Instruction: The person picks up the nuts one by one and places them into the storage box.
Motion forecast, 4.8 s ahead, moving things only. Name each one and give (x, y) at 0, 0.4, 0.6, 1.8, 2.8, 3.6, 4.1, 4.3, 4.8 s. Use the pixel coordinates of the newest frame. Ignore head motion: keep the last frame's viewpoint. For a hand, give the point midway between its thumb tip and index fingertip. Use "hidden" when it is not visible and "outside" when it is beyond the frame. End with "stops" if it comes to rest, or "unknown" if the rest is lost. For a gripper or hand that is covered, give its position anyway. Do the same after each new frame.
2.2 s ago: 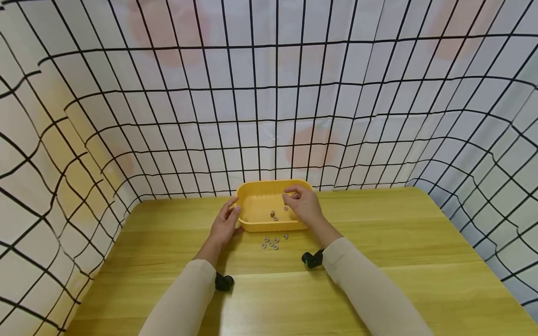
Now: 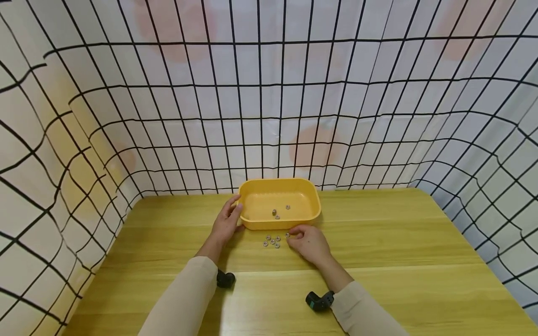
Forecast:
small silver hex nut: (288, 234) (287, 235) (287, 235) (286, 236) (284, 217) (281, 198) stops
right hand: (291, 237) (290, 236) (290, 236) (288, 238) (287, 220) (284, 199) (283, 195) (284, 197) (284, 201)

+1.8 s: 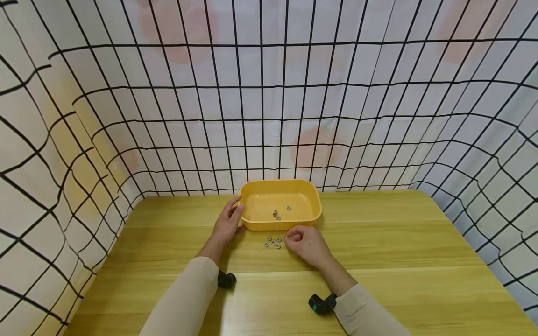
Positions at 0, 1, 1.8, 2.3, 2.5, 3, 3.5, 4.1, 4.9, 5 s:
small silver hex nut: (287, 237) (285, 218) (282, 199) (281, 195) (282, 198) (282, 199) (284, 213) stops
right hand: (288, 239) (288, 221) (285, 200) (284, 196) (285, 198) (285, 202) (285, 198) (285, 196) (293, 190) (295, 192)

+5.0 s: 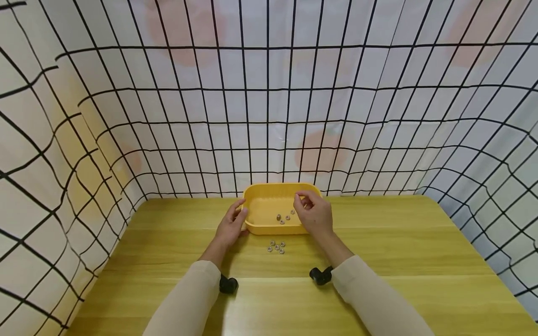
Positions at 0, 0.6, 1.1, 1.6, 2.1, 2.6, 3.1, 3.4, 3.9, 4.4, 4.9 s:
small silver hex nut: (282, 251) (282, 251) (282, 251) (282, 251) (282, 251) (280, 249) (281, 249) (282, 252) (285, 254) (290, 246) (293, 234)
right hand: (300, 196) (303, 224) (297, 242) (289, 251) (285, 252) (283, 251) (283, 252) (284, 256) (287, 256) (292, 247) (294, 237)

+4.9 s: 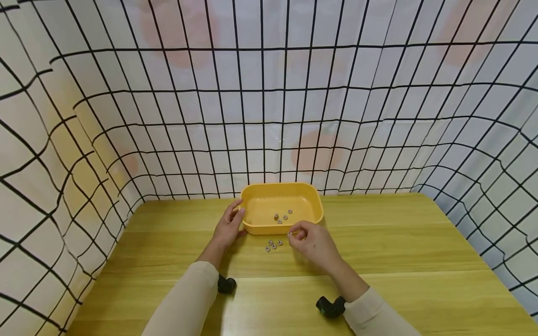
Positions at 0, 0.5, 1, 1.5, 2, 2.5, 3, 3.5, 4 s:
small silver hex nut: (290, 233) (289, 218) (287, 206) (284, 200) (281, 201) (280, 203) (283, 216) stops
right hand: (292, 236) (291, 221) (289, 206) (286, 201) (284, 202) (283, 202) (284, 197) (287, 192) (283, 203)

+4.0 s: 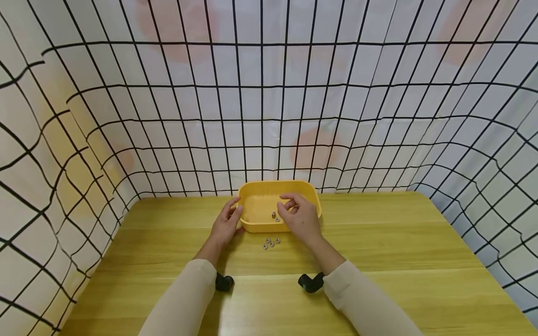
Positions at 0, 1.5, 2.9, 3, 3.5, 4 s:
right hand: (282, 201) (283, 243) stops

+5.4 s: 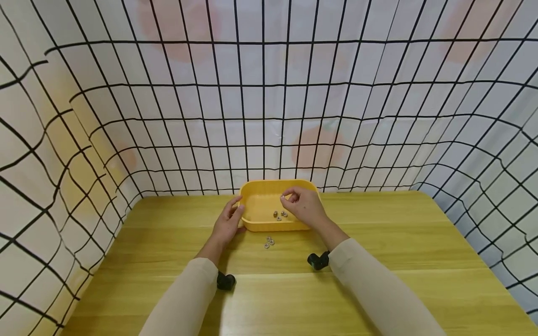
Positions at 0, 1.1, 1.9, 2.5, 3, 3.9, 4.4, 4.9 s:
right hand: (285, 199) (283, 203) (284, 202) (290, 190) (291, 198) (281, 236) (277, 244) (275, 245)

